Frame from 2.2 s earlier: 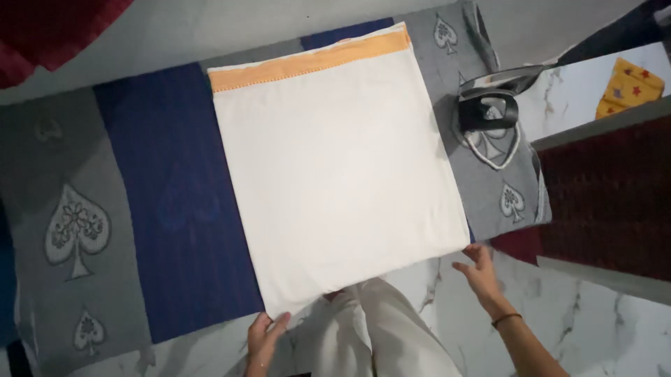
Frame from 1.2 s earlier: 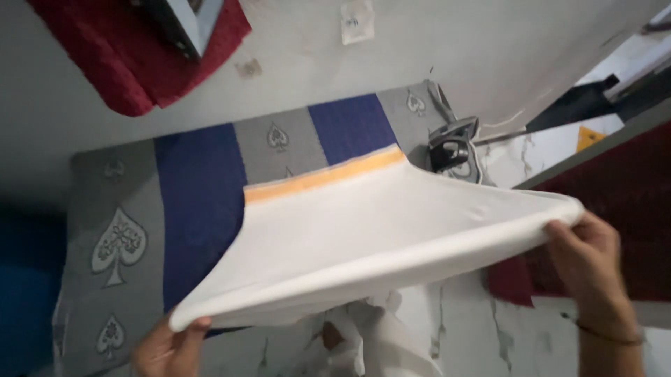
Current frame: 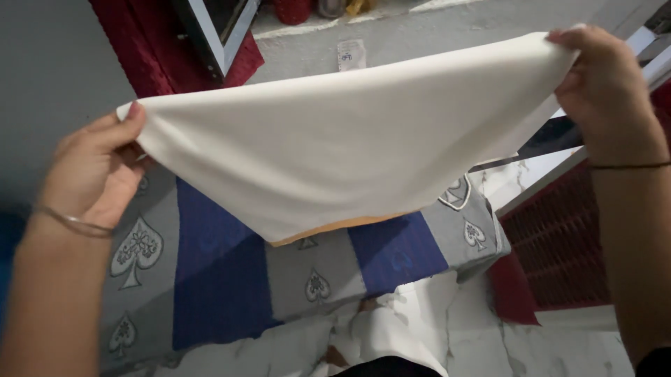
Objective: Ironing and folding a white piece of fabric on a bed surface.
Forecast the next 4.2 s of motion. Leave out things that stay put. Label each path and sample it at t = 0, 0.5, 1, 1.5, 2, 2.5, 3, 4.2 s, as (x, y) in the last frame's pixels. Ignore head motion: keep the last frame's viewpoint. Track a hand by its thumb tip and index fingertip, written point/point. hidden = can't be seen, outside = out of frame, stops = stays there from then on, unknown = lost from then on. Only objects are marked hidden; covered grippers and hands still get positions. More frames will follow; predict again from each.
white cloth with orange border: (351, 147) (328, 124) (327, 144) (329, 181) (331, 179) (327, 226) (329, 233) (335, 219)
left hand: (137, 108)/(154, 111) (117, 51)/(129, 50) (89, 142)/(78, 130) (177, 127)/(168, 121) (258, 152)/(239, 142) (283, 328)/(272, 327) (286, 331)/(285, 330) (284, 304)/(282, 304)

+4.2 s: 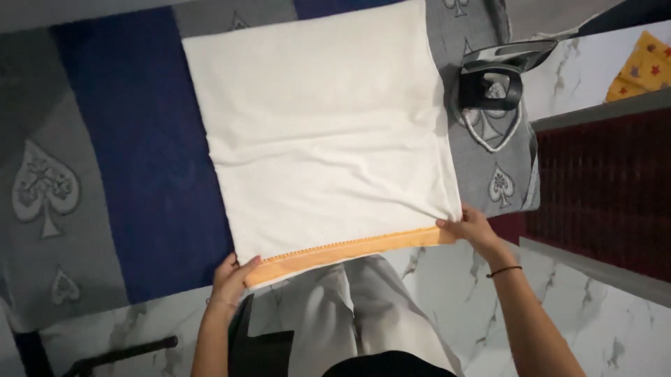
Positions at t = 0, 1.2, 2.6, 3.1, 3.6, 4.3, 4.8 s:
white cloth with orange border: (327, 141) (337, 130) (334, 139) (327, 123) stops
left hand: (257, 257)/(255, 250) (235, 247)/(236, 238) (222, 57)/(212, 41) (324, 112)/(304, 87) unknown
right hand: (439, 221)/(442, 211) (470, 198)/(466, 184) (408, 30)/(399, 9) (349, 102)/(358, 73) (456, 173)/(466, 172) (456, 197)/(462, 199) (487, 103)/(496, 97)

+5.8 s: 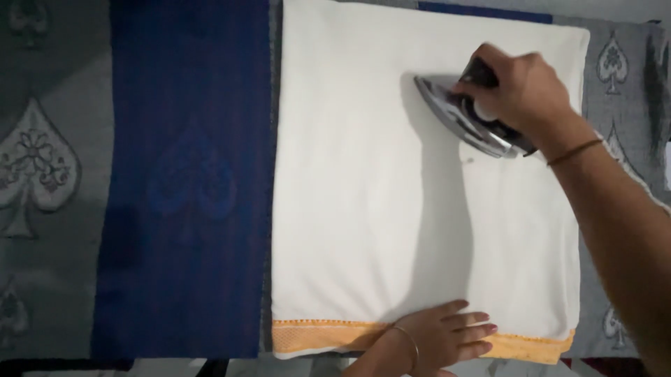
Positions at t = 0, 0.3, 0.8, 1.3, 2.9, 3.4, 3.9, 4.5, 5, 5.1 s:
black and silver electric iron: (477, 113) (450, 208) (509, 109) (507, 243) (338, 118) (344, 311) (547, 311) (607, 205) (635, 82) (639, 72)
left hand: (452, 375)/(487, 343) (434, 360)/(448, 343) (442, 356)/(441, 347) (494, 346)/(516, 331) (405, 322)/(413, 290) (241, 317)/(275, 283) (322, 276)/(290, 249) (507, 308)/(506, 257) (481, 297)/(486, 258) (481, 297)/(483, 258)
right hand: (452, 95)/(475, 80) (447, 220)/(434, 199) (490, 89)/(507, 79) (501, 274)/(503, 245) (315, 114)/(333, 95) (344, 330)/(335, 310) (540, 299)/(561, 292) (583, 185)/(614, 197) (628, 47)/(662, 54) (635, 35)/(670, 42)

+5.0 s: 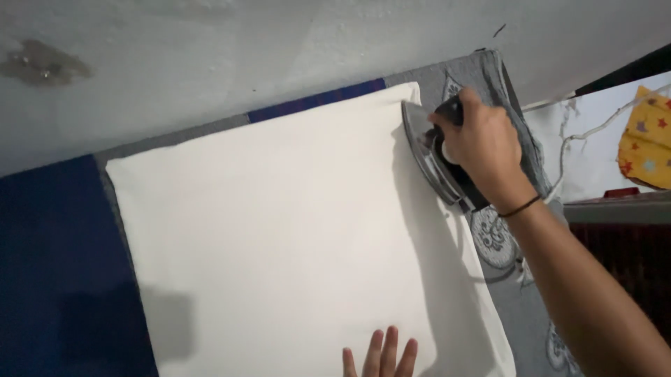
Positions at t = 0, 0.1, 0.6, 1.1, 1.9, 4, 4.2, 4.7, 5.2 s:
white cloth with orange border: (299, 278) (299, 278) (299, 278) (299, 278) (304, 293) (278, 309) (266, 320) (250, 306) (259, 315)
black and silver electric iron: (442, 155) (445, 140) (541, 152) (536, 194) (495, 210) stops
left hand: outside/(405, 338) (420, 375)/(404, 336) (418, 367)/(408, 338) outside/(401, 341) (138, 315)/(131, 317) outside (90, 337)/(81, 328) (67, 308)/(35, 306) (244, 327)/(198, 306)
right hand: (431, 118)/(460, 114) (433, 104)/(464, 100) (567, 148)/(571, 156) (540, 215)/(563, 202) (413, 233)/(450, 219) (425, 277)/(435, 250) (371, 235)/(369, 203) (346, 173)/(353, 158) (299, 301)/(304, 253)

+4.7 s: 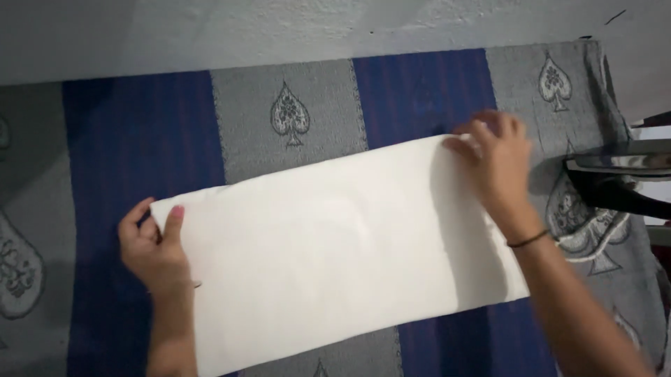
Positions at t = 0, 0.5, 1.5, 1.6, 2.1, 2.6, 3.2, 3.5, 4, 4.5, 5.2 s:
white cloth with orange border: (338, 249) (336, 266) stops
black and silver electric iron: (627, 178) (627, 178) (627, 178) (627, 178) (627, 178) (556, 248) (403, 243) (424, 283) (451, 273) (404, 279) (251, 334)
left hand: (179, 212)/(152, 205) (321, 272)/(286, 241) (178, 238)/(150, 219) (172, 257)/(146, 239) (336, 293)/(309, 247) (378, 270)/(357, 227) (368, 269)/(349, 233) (366, 268)/(350, 230) (366, 266)/(348, 228) (325, 269)/(304, 232) (183, 315)/(162, 284)
right hand: (450, 145)/(460, 132) (381, 257)/(396, 212) (409, 186)/(437, 147) (424, 192)/(458, 154) (661, 260)/(666, 255) (563, 211)/(579, 212) (392, 205)/(415, 208) (417, 253)/(441, 253) (441, 224)/(465, 226) (397, 240)/(408, 237) (232, 310)/(262, 299)

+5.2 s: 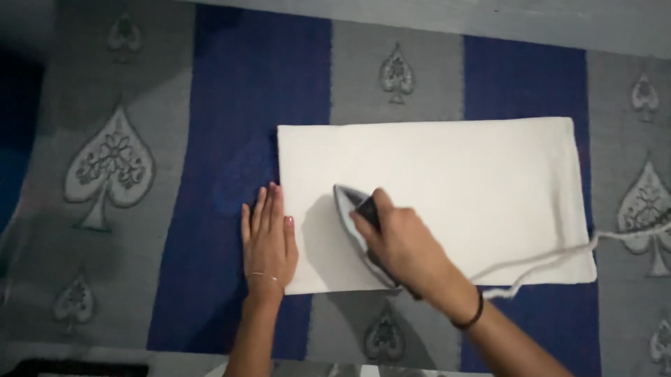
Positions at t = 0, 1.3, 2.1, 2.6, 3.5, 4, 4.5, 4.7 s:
black and silver electric iron: (372, 236) (367, 172) (479, 194) (542, 209) (581, 220) (663, 266) (653, 295) (646, 300)
left hand: (289, 218)/(275, 187) (283, 223)/(272, 195) (384, 173)/(369, 138) (384, 178)/(369, 143) (372, 179)/(361, 150) (373, 189)/(357, 159) (302, 290)/(314, 294) (300, 278)/(317, 284)
right hand: (356, 214)/(377, 213) (351, 131)/(376, 131) (484, 157)/(504, 164) (556, 169)/(578, 177) (600, 185)/(617, 195) outside (637, 316)/(656, 314) (614, 338)/(637, 345)

